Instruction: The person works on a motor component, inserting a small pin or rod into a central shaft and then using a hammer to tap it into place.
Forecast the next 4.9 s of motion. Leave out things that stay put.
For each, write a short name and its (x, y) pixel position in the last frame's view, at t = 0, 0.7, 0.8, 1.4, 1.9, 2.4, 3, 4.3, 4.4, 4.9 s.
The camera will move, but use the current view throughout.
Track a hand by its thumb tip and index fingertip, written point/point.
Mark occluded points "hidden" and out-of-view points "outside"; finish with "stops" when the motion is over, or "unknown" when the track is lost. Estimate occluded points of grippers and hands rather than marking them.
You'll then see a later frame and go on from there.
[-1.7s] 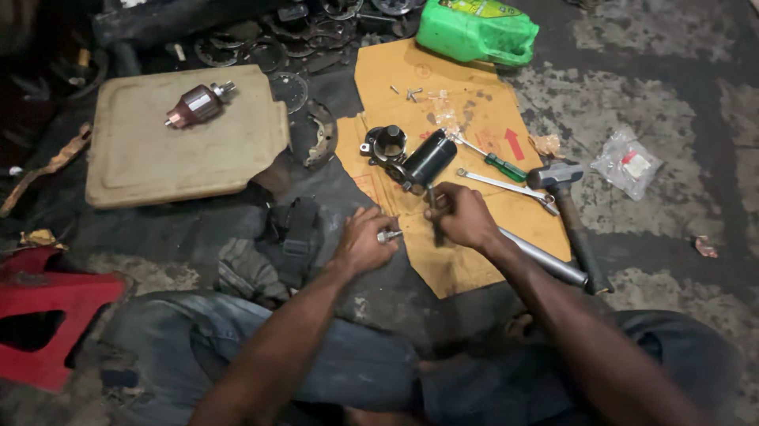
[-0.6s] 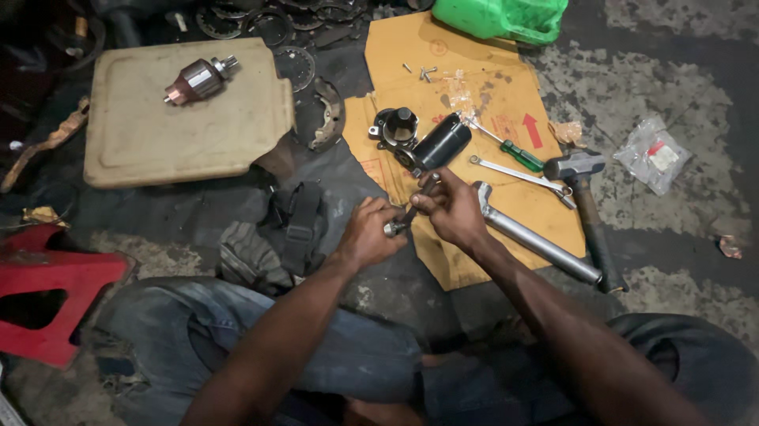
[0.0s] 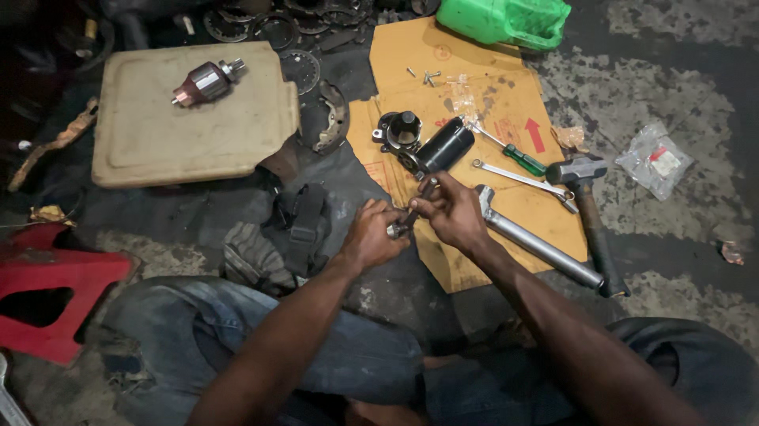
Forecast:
dark steel punch rod: (420, 202) (419, 205) (419, 206) (419, 200) (417, 201) (415, 199) (415, 204) (435, 211) stops
silver metal-handled hammer: (530, 243) (530, 243) (530, 243) (530, 243) (517, 231) (511, 218) (491, 182) (515, 232) stops
left hand: (406, 240)/(405, 217) (405, 238)/(405, 218) (406, 238)/(406, 216) (417, 215)/(420, 208) (423, 220)/(414, 214) (421, 221)/(412, 216) (421, 224)/(411, 220) (401, 243)/(390, 230) (405, 245)/(397, 223) (408, 236)/(405, 222)
right hand: (413, 203)/(422, 188) (410, 209)/(419, 197) (411, 208)/(420, 199) (409, 209)/(420, 196) (488, 239)/(510, 207) (483, 208)/(495, 205) (451, 173)/(465, 156) (434, 202)/(437, 201) stops

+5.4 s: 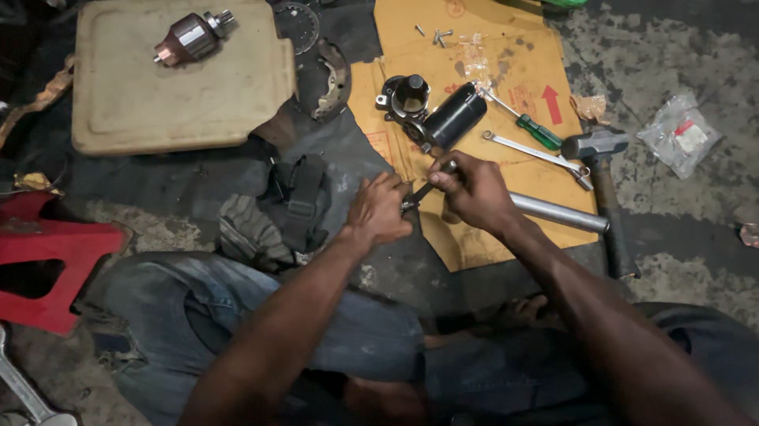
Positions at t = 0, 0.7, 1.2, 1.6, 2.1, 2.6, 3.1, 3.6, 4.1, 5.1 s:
dark steel punch rod: (432, 185) (438, 182) (431, 187) (433, 184) (435, 199) (429, 200) (454, 170) (434, 179) (433, 180) (430, 184)
right hand: (434, 175)/(434, 170) (441, 171)/(443, 169) (434, 181)/(436, 179) (436, 176)/(440, 173) (423, 214)/(417, 194) (422, 215)/(415, 201) (447, 149)/(438, 157) (435, 163)/(432, 166) (432, 164)/(430, 167) (430, 174)/(430, 177)

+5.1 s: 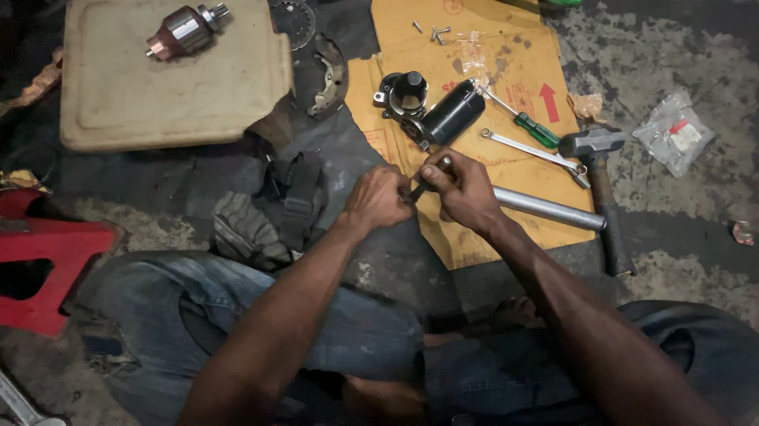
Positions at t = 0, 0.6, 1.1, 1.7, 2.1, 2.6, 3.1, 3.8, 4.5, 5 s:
dark steel punch rod: (428, 180) (426, 182) (423, 179) (426, 174) (427, 174) (427, 180) (416, 160) (425, 168) (437, 175) (419, 171)
silver metal-handled hammer: (528, 205) (528, 205) (528, 205) (519, 199) (550, 174) (592, 126) (557, 173) (548, 207) stops
left hand: (407, 202)/(404, 194) (410, 202)/(405, 189) (418, 197)/(415, 177) (423, 193)/(417, 184) (423, 194)/(417, 184) (423, 198)/(417, 187) (419, 181)/(412, 176) (417, 202)/(405, 178) (404, 210)/(404, 197) (403, 215)/(398, 192)
right hand: (428, 169)/(429, 173) (421, 171)/(424, 174) (416, 176)/(421, 177) (475, 203)/(491, 173) (515, 158)/(523, 163) (543, 110)/(556, 99) (528, 163)/(553, 148) (418, 174)/(421, 168) (432, 181)/(435, 173) (418, 180)/(423, 171)

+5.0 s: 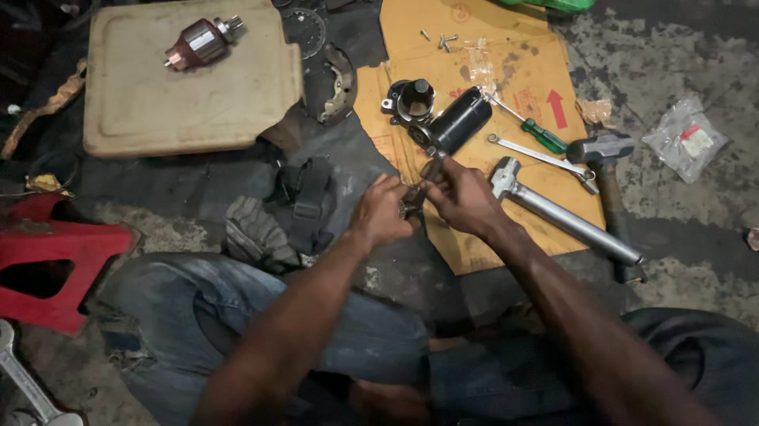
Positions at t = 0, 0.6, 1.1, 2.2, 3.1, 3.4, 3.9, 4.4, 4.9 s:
dark steel punch rod: (427, 178) (427, 180) (423, 184) (442, 180) (421, 191) (433, 184) (434, 201) (434, 184) (429, 182)
right hand: (426, 186)/(432, 178) (425, 188)/(431, 179) (420, 194)/(427, 183) (435, 186)/(439, 178) (420, 201)/(418, 193) (433, 188)/(433, 180) (429, 206)/(432, 203) (432, 192)/(428, 185) (429, 192)/(424, 186)

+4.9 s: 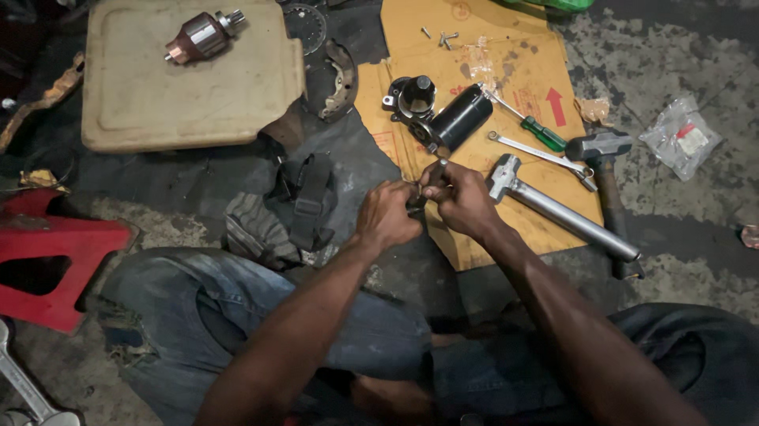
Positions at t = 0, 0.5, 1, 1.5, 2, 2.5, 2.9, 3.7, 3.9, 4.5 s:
dark steel punch rod: (432, 181) (421, 187) (432, 177) (442, 166) (442, 173) (440, 173) (448, 171) (437, 174) (440, 173) (433, 171)
left hand: (410, 216)/(416, 195) (418, 212)/(415, 196) (413, 216)/(414, 197) (419, 218)/(416, 199) (419, 194)/(416, 181) (423, 194)/(424, 176) (411, 216)/(412, 190) (409, 208)/(414, 187) stops
right hand: (432, 191)/(427, 184) (417, 195)/(416, 195) (424, 189)/(427, 183) (433, 180)/(432, 171) (429, 191)/(426, 190) (434, 194)/(426, 188) (450, 160)/(437, 155) (436, 175)/(430, 170) (440, 173)/(433, 168) (431, 178)/(426, 174)

